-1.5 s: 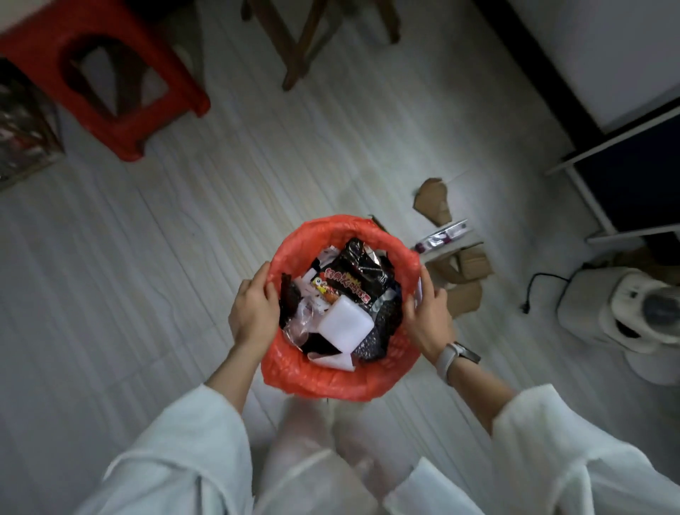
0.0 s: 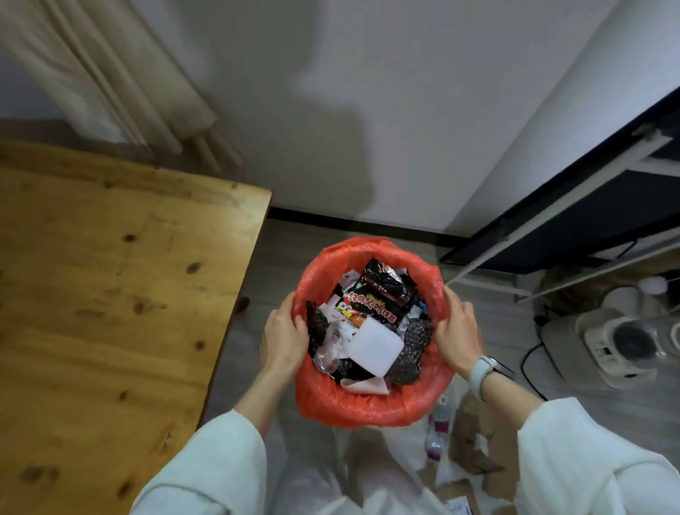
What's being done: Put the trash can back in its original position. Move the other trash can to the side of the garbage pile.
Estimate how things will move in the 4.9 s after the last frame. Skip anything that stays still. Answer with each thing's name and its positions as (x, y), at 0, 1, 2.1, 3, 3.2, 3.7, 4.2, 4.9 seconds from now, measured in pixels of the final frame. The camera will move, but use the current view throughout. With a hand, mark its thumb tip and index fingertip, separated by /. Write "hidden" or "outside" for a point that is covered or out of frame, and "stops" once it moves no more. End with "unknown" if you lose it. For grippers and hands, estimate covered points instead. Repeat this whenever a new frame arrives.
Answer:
pink lattice trash can with red liner: (370, 329) (355, 247) (369, 238) (369, 238) (369, 238) (369, 238) hidden hidden
left hand: (296, 312)/(294, 288) (337, 231)/(332, 219) (345, 254)/(341, 247) (495, 462)/(502, 448) outside outside outside outside
right hand: (445, 321)/(441, 282) (381, 262)/(394, 253) (386, 267)/(389, 258) outside outside outside outside outside

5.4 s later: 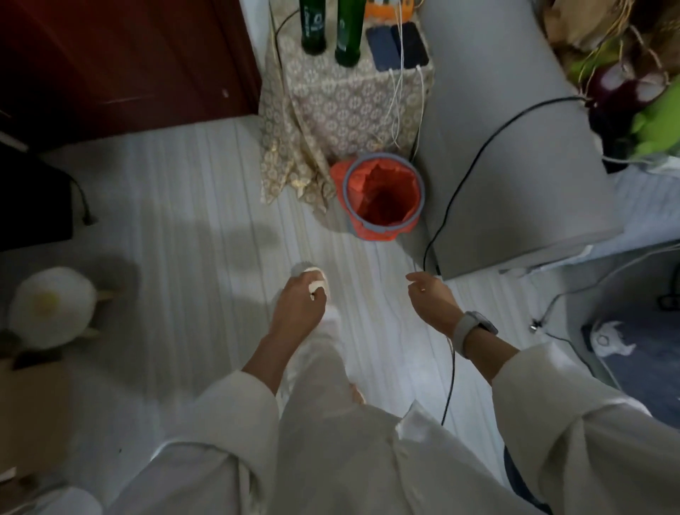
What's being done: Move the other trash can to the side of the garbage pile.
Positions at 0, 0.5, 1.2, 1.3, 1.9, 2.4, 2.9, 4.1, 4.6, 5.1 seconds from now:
gray trash can with red liner: (380, 195) (380, 195) (380, 195) (380, 195) (380, 195) (380, 195) (380, 195) (381, 202) (375, 200) (355, 191)
green glass bottle: (312, 23) (312, 23) (312, 23) (303, 15) (319, 52) (366, 170) (369, 223) (350, 295) stops
green glass bottle: (350, 30) (350, 30) (350, 30) (346, 31) (373, 55) (415, 177) (393, 227) (382, 245) stops
left hand: (319, 288)/(315, 274) (331, 173)/(327, 169) outside outside outside (385, 107)/(376, 106) (373, 200)/(375, 186) (357, 176)/(351, 163) (338, 181)/(338, 162) (299, 185)/(282, 169)
right hand: (415, 284)/(407, 276) (399, 191)/(393, 191) outside outside outside (415, 115)/(421, 116) (394, 194)/(397, 186) (417, 197)/(421, 179) (416, 188)/(416, 163) (392, 142)/(380, 121)

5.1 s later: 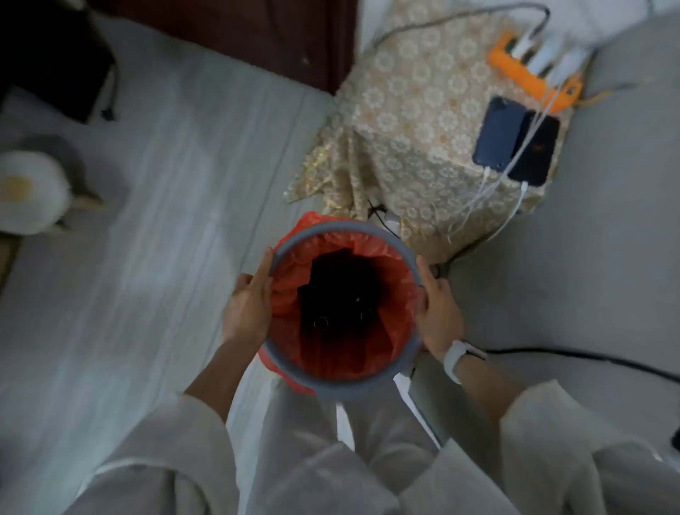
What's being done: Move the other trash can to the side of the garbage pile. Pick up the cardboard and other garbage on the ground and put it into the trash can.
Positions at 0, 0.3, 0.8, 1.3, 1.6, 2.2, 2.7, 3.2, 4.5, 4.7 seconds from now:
gray trash can with red liner: (342, 306) (267, 370) outside outside outside outside outside outside outside outside
left hand: (268, 278)/(263, 246) (128, 400)/(112, 365) outside outside outside outside outside outside outside outside
right hand: (414, 289)/(418, 254) (324, 327)/(307, 288) outside outside outside outside outside outside outside outside

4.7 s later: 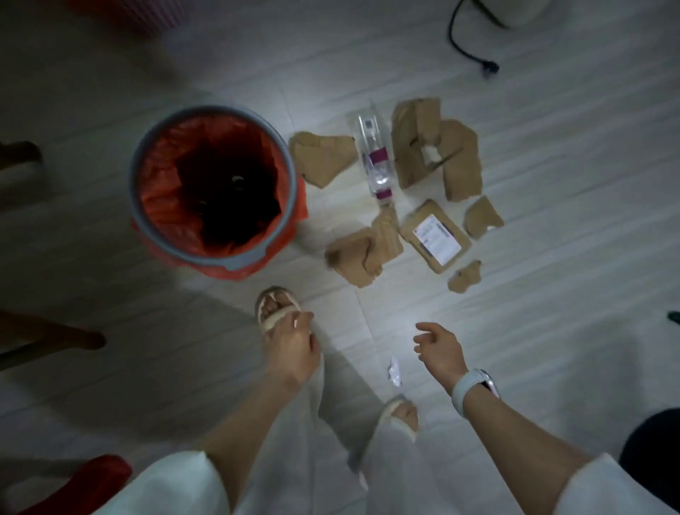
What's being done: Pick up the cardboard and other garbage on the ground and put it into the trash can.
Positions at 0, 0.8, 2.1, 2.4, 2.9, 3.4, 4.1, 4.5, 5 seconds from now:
cardboard piece with shipping label: (435, 236) (435, 236) (420, 253) (417, 248) (286, 164) (254, 186) hidden hidden hidden
wide torn cardboard piece: (352, 258) (352, 258) (346, 259) (356, 251) (184, 190) (198, 168) hidden hidden hidden
narrow creased cardboard piece: (384, 237) (384, 237) (384, 237) (384, 237) (384, 237) (384, 237) (384, 237) (393, 250) (393, 248)
tiny cardboard scrap: (464, 277) (464, 277) (464, 277) (464, 277) (464, 277) (464, 277) (464, 277) (458, 268) (451, 257)
left hand: (311, 332)/(309, 309) (356, 305)/(356, 287) (362, 252)/(352, 231) (366, 229)/(356, 217) (169, 162)/(139, 148) (222, 185)/(205, 151) (393, 246)/(384, 213) (394, 240)/(398, 205) (393, 232)/(395, 218)
right hand: (424, 340)/(412, 329) (385, 380)/(389, 374) (425, 248)/(443, 240) (429, 236)/(440, 230) (298, 164)/(312, 153) (274, 184)/(277, 161) (459, 263)/(462, 245) (455, 273)/(466, 255) (442, 261)/(461, 231)

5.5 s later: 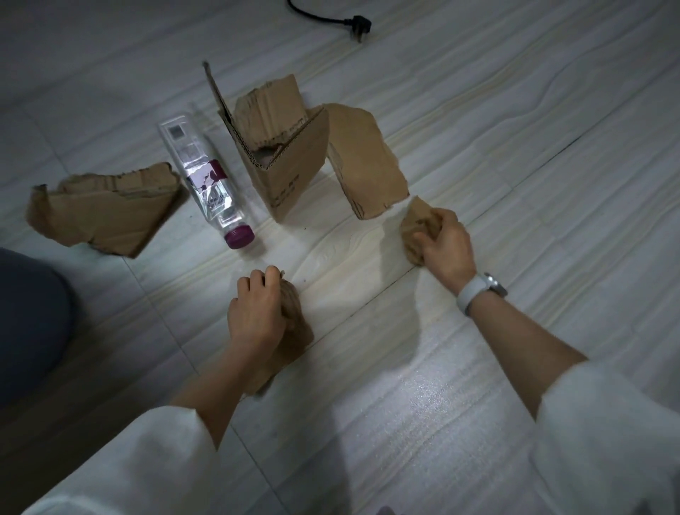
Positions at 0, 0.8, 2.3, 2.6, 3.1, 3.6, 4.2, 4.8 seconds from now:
clear plastic bottle with purple cap: (207, 181) (207, 181) (207, 181) (207, 181) (203, 175) (187, 184) outside hidden
narrow creased cardboard piece: (287, 334) (282, 353) hidden hidden hidden hidden hidden hidden
tiny cardboard scrap: (422, 236) (377, 296) hidden hidden hidden hidden hidden hidden
small triangular cardboard piece: (416, 225) (377, 285) hidden hidden hidden hidden hidden hidden
large folded cardboard piece: (274, 161) (274, 161) (274, 161) (274, 161) (274, 161) (261, 149) outside outside
torn white label scrap: hidden hidden (375, 296) (375, 296) (357, 204) (278, 152) outside hidden
left hand: (285, 317)/(274, 277) (273, 315)/(266, 282) outside (230, 282)/(224, 254) (246, 208)/(181, 195) (212, 226)/(173, 208) unknown
right hand: (416, 231)/(432, 213) (389, 273)/(390, 238) outside/(13, 116) (378, 285)/(382, 267) (352, 204)/(355, 209) (264, 158)/(283, 146) outside unknown

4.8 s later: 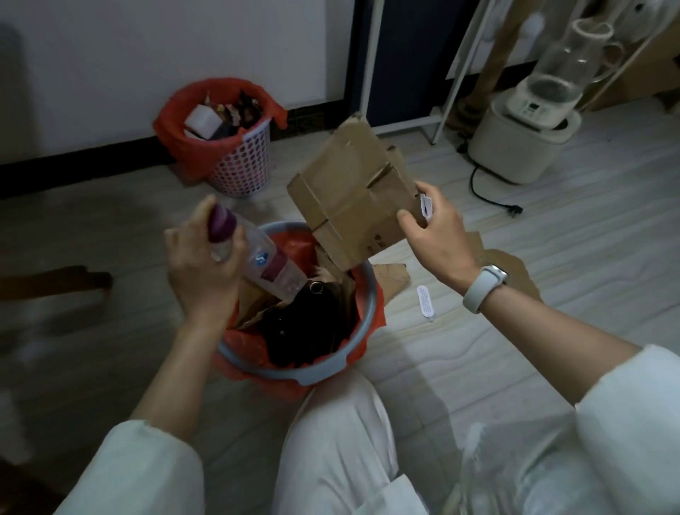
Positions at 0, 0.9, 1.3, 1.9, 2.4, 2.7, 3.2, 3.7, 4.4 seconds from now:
large folded cardboard piece: (354, 193) (272, 286) (289, 302) (283, 291) (283, 291) hidden hidden hidden hidden
long flat cardboard piece: (510, 271) (510, 271) (510, 271) (510, 271) (510, 271) (512, 279) (521, 257) (448, 253) (460, 282)
small square cardboard piece: (463, 250) (463, 250) (463, 250) (463, 250) (463, 250) (463, 250) (463, 250) (473, 241) (487, 263)
large triangular cardboard piece: (391, 280) (391, 280) (391, 280) (391, 280) (391, 280) (373, 281) (372, 284) (394, 306) (409, 329)
torn white label scrap: (426, 207) (304, 269) (287, 328) (309, 266) (309, 266) hidden hidden hidden hidden
left hand: (237, 227)/(211, 199) (207, 301)/(197, 287) (202, 301)/(197, 294) (236, 300)/(212, 276) (443, 277)/(434, 263) (402, 293)/(398, 262) (397, 294)/(384, 258) (419, 300)/(404, 282) (432, 331)/(429, 307)
right hand: (400, 208)/(404, 183) (305, 263)/(278, 249) (271, 335)/(279, 324) (342, 255)/(335, 247) (501, 279)/(496, 277) (493, 290)/(516, 276) (536, 273)/(539, 270) (464, 245)/(473, 240) (475, 275)/(478, 273)

